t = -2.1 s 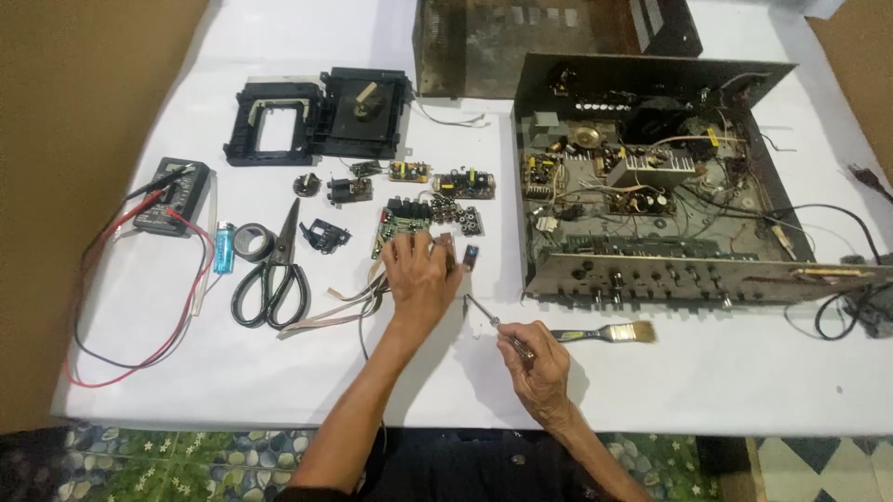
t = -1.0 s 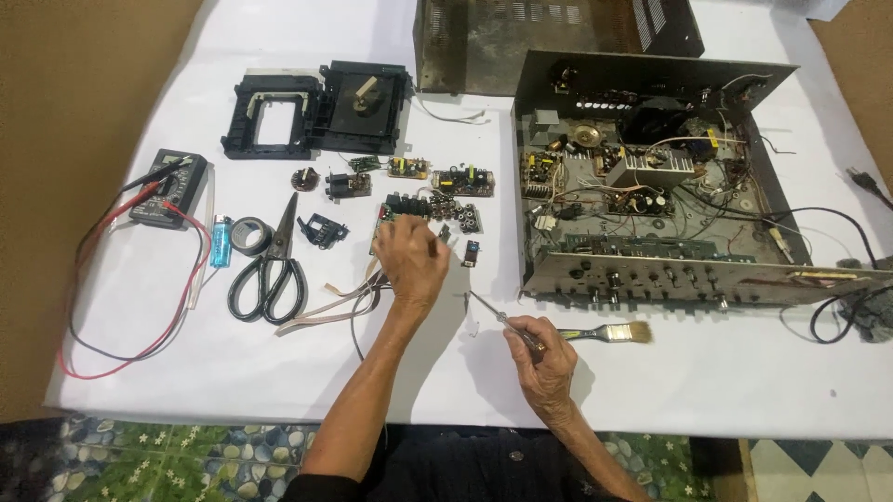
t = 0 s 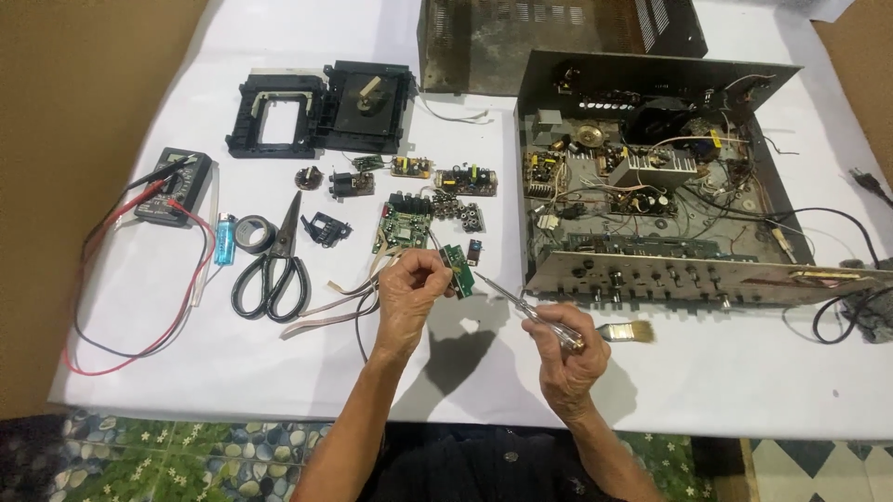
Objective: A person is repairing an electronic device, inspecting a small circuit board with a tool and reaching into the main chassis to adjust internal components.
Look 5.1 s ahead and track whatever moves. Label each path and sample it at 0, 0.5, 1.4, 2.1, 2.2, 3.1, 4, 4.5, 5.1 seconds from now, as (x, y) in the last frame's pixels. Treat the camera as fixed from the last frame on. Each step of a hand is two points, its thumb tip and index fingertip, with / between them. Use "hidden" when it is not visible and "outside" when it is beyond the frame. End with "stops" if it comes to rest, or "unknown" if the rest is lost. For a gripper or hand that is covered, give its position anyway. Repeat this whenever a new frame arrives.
small brown and green circuit board: (456, 271) (454, 286) (441, 267) (437, 271) (435, 272) (433, 278) (439, 275) (443, 278) (462, 287)
clear-handled tester screwdriver: (530, 310) (507, 284) (477, 274) (463, 310) (476, 302) (480, 317) (508, 287) (512, 287) (519, 288)
left hand: (454, 268)/(447, 274) (449, 287)/(438, 292) (439, 275)/(430, 282) (415, 271)/(425, 267) (414, 272)/(425, 268) (409, 275)/(421, 270) (419, 286)/(426, 273) (419, 284)/(425, 268) (441, 291)/(441, 286)
right hand: (534, 321)/(540, 314) (496, 286)/(485, 276) (455, 279)/(459, 263) (456, 282)/(450, 287) (448, 285)/(454, 275) (450, 295)/(459, 280) (465, 276)/(472, 258) (471, 275)/(480, 258) (482, 275)/(484, 259)

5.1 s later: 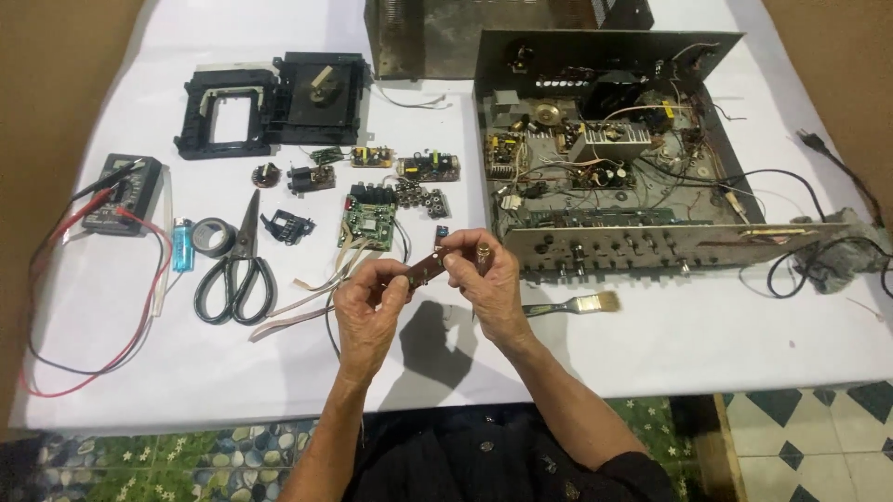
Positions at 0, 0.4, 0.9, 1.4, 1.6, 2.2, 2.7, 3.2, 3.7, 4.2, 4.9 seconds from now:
small brown and green circuit board: (426, 269) (441, 281) (428, 265) (411, 268) (400, 253) (401, 235) (399, 238) (392, 230) (385, 227) (380, 228) (374, 233)
clear-handled tester screwdriver: (481, 265) (485, 267) (477, 273) (446, 266) (447, 242) (455, 253) (434, 273) (426, 270) (414, 269) (422, 273) (426, 299)
left hand: (404, 274)/(404, 270) (434, 288)/(434, 290) (423, 276)/(421, 279) (402, 254)/(399, 241) (386, 246)/(382, 241) (386, 233)/(385, 240) (387, 242)/(383, 250) (386, 238)/(382, 249) (381, 237)/(376, 245) (375, 238)/(370, 246) (368, 243)/(362, 251)
right hand: (444, 255)/(446, 240) (447, 258)/(447, 245) (448, 269)/(444, 264) (418, 264)/(417, 259) (436, 244)/(428, 236) (455, 260)/(452, 251) (431, 283)/(435, 267) (424, 287)/(427, 271) (416, 285)/(411, 274) (424, 291)/(419, 279) (442, 318)/(423, 308)

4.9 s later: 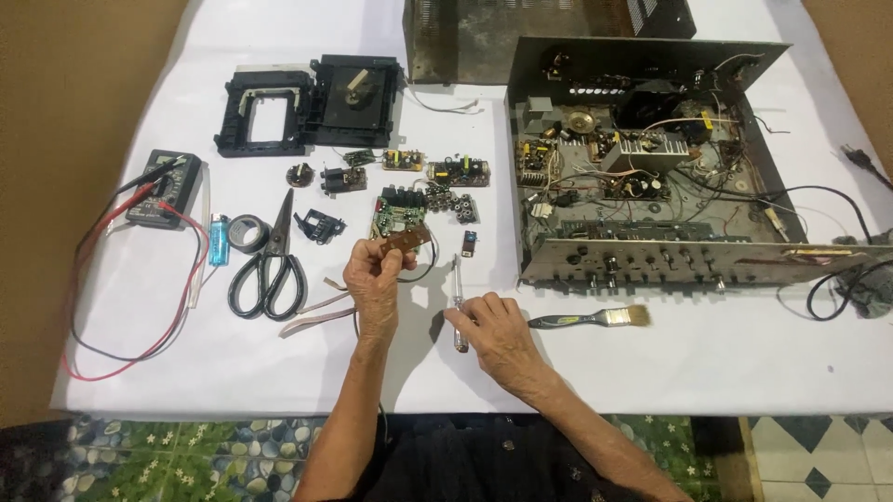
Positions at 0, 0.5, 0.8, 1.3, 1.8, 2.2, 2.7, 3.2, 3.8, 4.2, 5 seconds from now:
small brown and green circuit board: (407, 238) (437, 268) (443, 268) (450, 236) (441, 224) (433, 225) (432, 225) (430, 230) (432, 229) (429, 230) (424, 230)
left hand: (401, 248)/(395, 256) (433, 274)/(427, 283) (439, 284)/(436, 290) (451, 285)/(451, 291) (455, 298)/(452, 304) stops
right hand: (469, 326)/(451, 315) (454, 265)/(456, 255) (457, 257)/(452, 251) (467, 221)/(457, 215) (458, 207)/(450, 195) (443, 211)/(438, 205) (442, 211)/(440, 206) (442, 213)/(441, 211) (438, 244)/(433, 231) (441, 248)/(437, 217) (429, 217)/(434, 214)

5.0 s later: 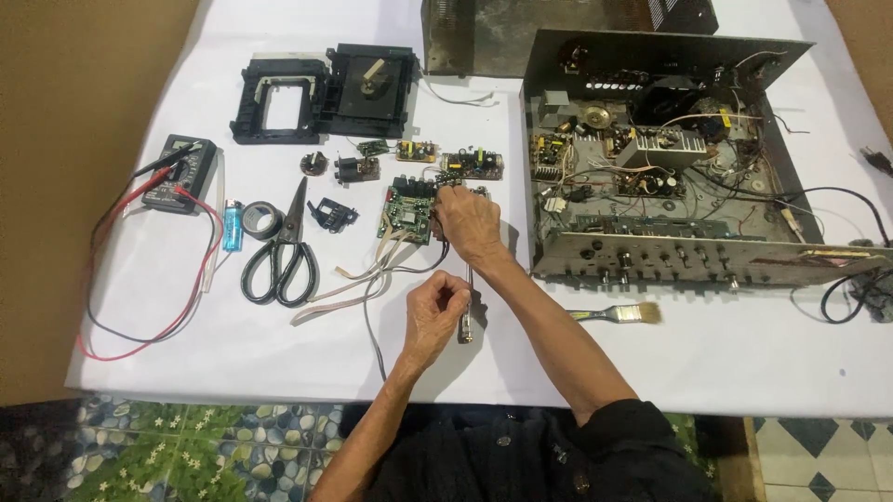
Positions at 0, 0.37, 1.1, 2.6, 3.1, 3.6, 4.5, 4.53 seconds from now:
small brown and green circuit board: (437, 220) (440, 222) (425, 219) (439, 269) (453, 268) (450, 269) stops
left hand: (472, 289)/(468, 298) (470, 289)/(466, 298) (428, 237)/(411, 223) (428, 277)/(423, 253) (437, 279)/(435, 258) (441, 274)/(438, 258) (436, 281)/(423, 254) (437, 281)/(424, 254)
right hand: (442, 207)/(447, 204) (449, 205)/(454, 207) (438, 202)/(444, 207) (452, 278)/(453, 257) (463, 277)/(461, 254) (474, 262)/(463, 251) stops

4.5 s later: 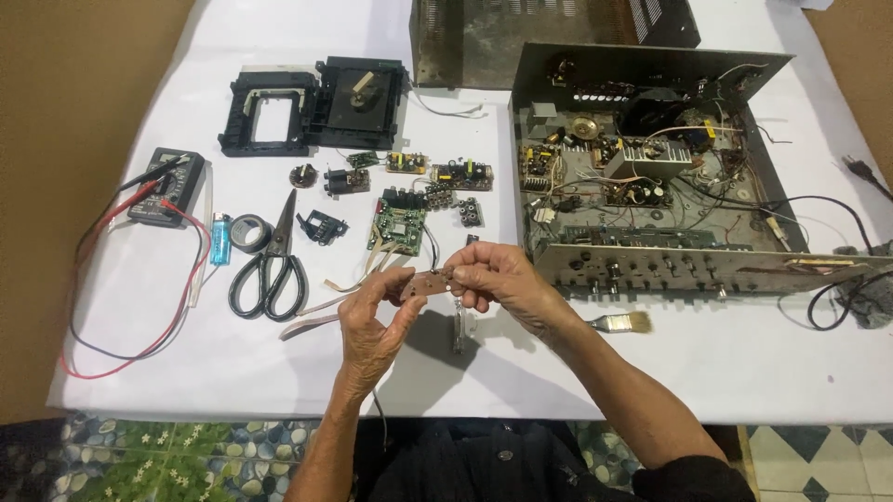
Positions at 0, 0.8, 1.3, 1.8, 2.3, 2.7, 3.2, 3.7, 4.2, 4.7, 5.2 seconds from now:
small brown and green circuit board: (430, 283) (575, 153) (590, 126) (595, 145) (637, 141) (646, 146) (645, 153) (643, 151) (639, 152) (636, 153) (656, 152)
left hand: (422, 295)/(408, 267) (440, 326)/(441, 316) (443, 344)/(444, 330) stops
right hand: (455, 271)/(451, 268) (585, 126)/(577, 133) (601, 97)/(601, 100) (600, 118)/(605, 119) (665, 118)/(670, 132) (685, 148)/(674, 148) (672, 148)/(669, 154) (666, 148)/(664, 142) (640, 171)/(637, 147) (638, 170)/(638, 145) (664, 161)/(660, 145)

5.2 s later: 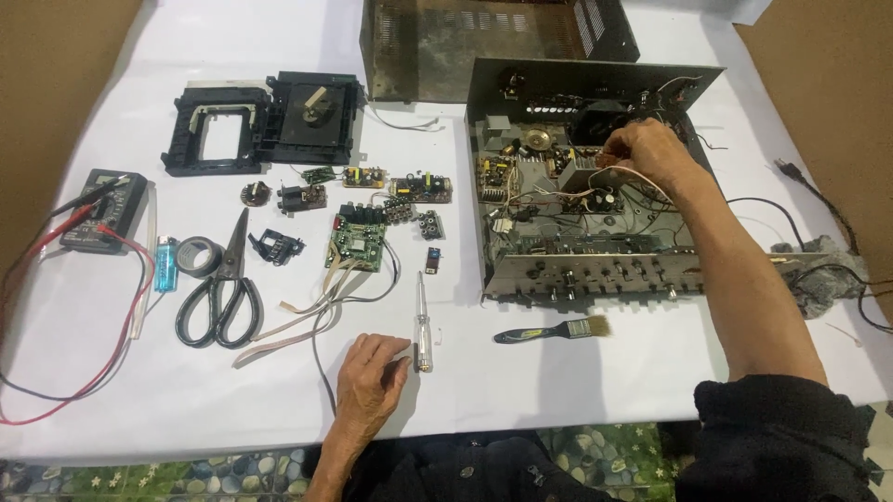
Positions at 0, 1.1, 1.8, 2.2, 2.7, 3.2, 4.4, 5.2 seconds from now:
small brown and green circuit board: (604, 160) (606, 159) (596, 129) (539, 135) (529, 162) (528, 171) (527, 172) (520, 183)
right hand: (612, 169)/(608, 153) (610, 170)/(607, 154) (601, 145)/(602, 128) (540, 150)/(537, 123) (526, 174)/(538, 158) (531, 171)/(534, 147) (531, 178)/(536, 175) (560, 190)/(548, 201)

